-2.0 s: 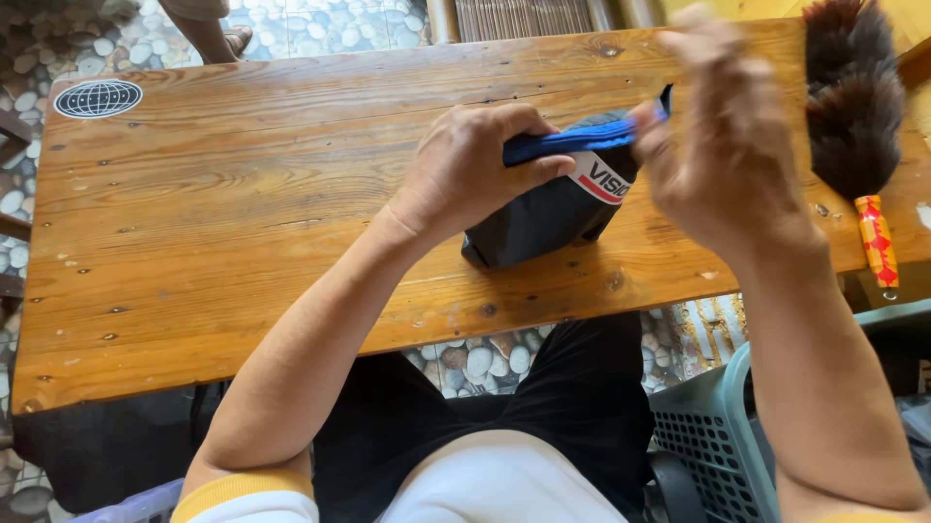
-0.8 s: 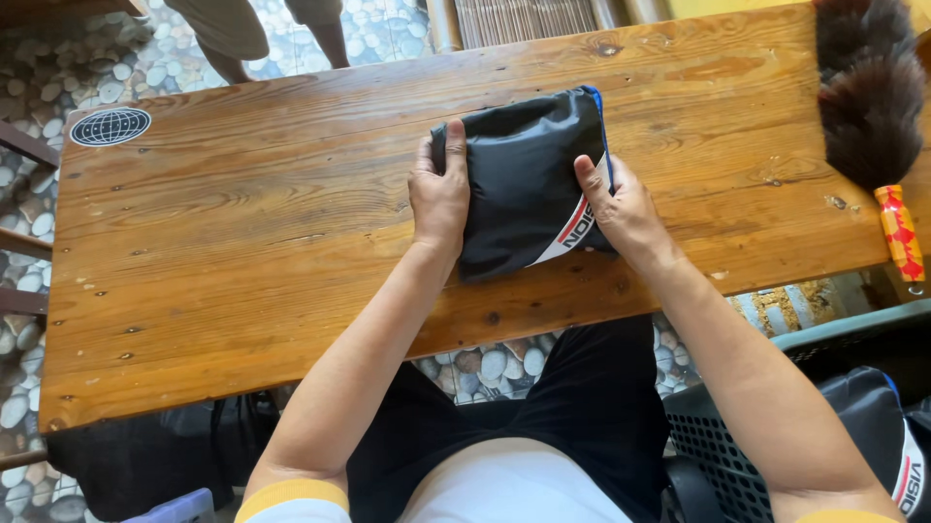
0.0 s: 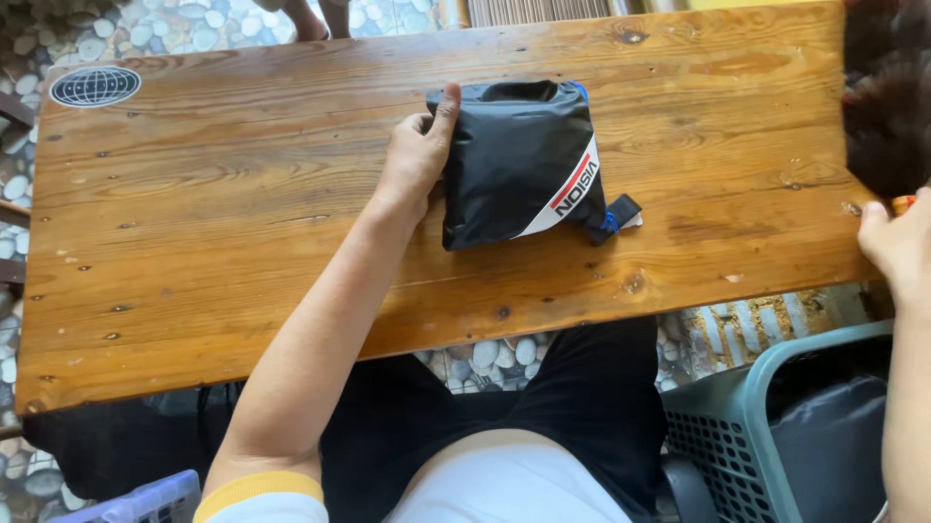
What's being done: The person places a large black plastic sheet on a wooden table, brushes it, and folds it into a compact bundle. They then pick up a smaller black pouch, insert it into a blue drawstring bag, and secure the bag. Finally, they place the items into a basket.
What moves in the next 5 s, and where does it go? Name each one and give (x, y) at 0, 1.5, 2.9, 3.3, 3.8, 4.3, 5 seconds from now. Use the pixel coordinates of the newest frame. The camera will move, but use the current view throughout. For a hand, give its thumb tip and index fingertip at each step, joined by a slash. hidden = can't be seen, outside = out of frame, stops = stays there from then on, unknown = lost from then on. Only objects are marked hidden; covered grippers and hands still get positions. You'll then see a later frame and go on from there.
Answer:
black zip pouch with VISION label: (521, 163) (529, 170) (671, 227) (916, 408) outside outside hidden
feather duster with orange handle: (890, 123) (672, 188) (807, 133) stops
left hand: (458, 86)/(438, 137) (483, 208)/(506, 215) (610, 205)/(589, 216) (856, 368)/(818, 346) outside outside (831, 388)/(824, 365)
right hand: (872, 200)/(903, 203) (738, 318)/(735, 259) (719, 216)/(729, 180) outside outside outside (899, 391)/(917, 342)

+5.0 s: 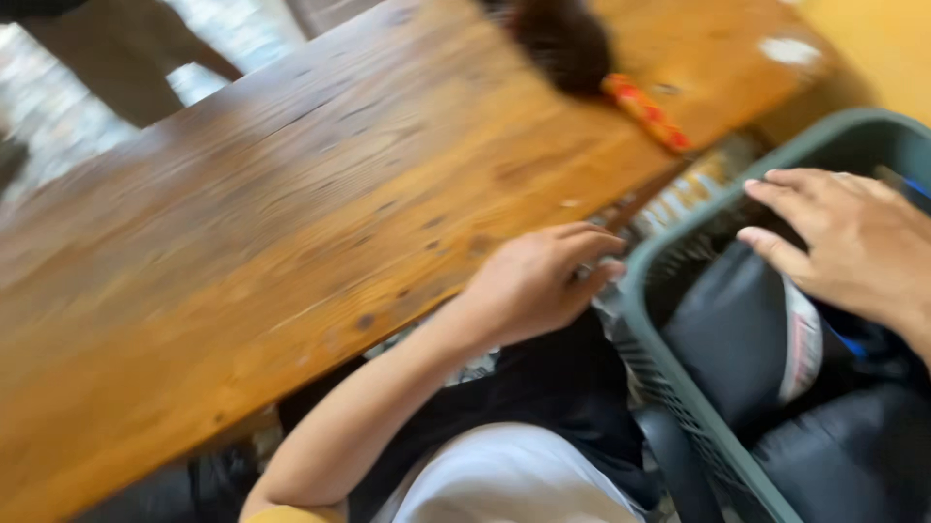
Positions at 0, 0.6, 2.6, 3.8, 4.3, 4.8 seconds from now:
large folded black plastic sheet: (189, 491) (189, 491) (93, 440) outside (149, 267) (294, 199)
left hand: (621, 269)/(623, 248) outside outside unknown
right hand: (749, 237)/(751, 184) (234, 399)/(199, 364) (184, 445)/(183, 436) outside (151, 408)/(177, 352) (262, 353)/(254, 329)

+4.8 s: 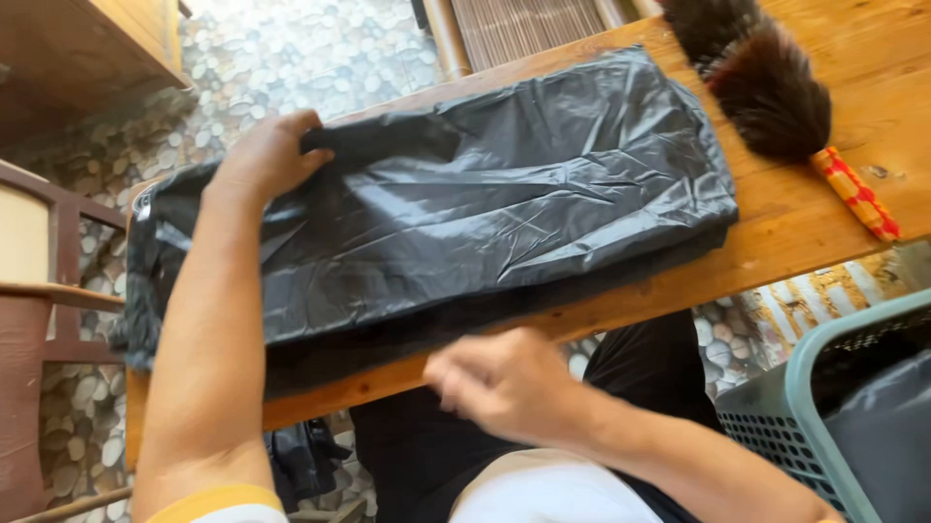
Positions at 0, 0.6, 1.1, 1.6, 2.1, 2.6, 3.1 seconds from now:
feather duster with orange handle: (771, 90) (771, 90) (723, 108) (677, 125) (492, 173) (777, 110) (513, 211)
large folded black plastic sheet: (444, 218) (510, 201) (515, 181) stops
left hand: (326, 157)/(315, 133) (353, 267)/(320, 208) (367, 320)/(327, 260) (379, 311)/(356, 282) (358, 304)/(341, 297) stops
right hand: (436, 374)/(426, 346) (694, 152)/(702, 125) unknown

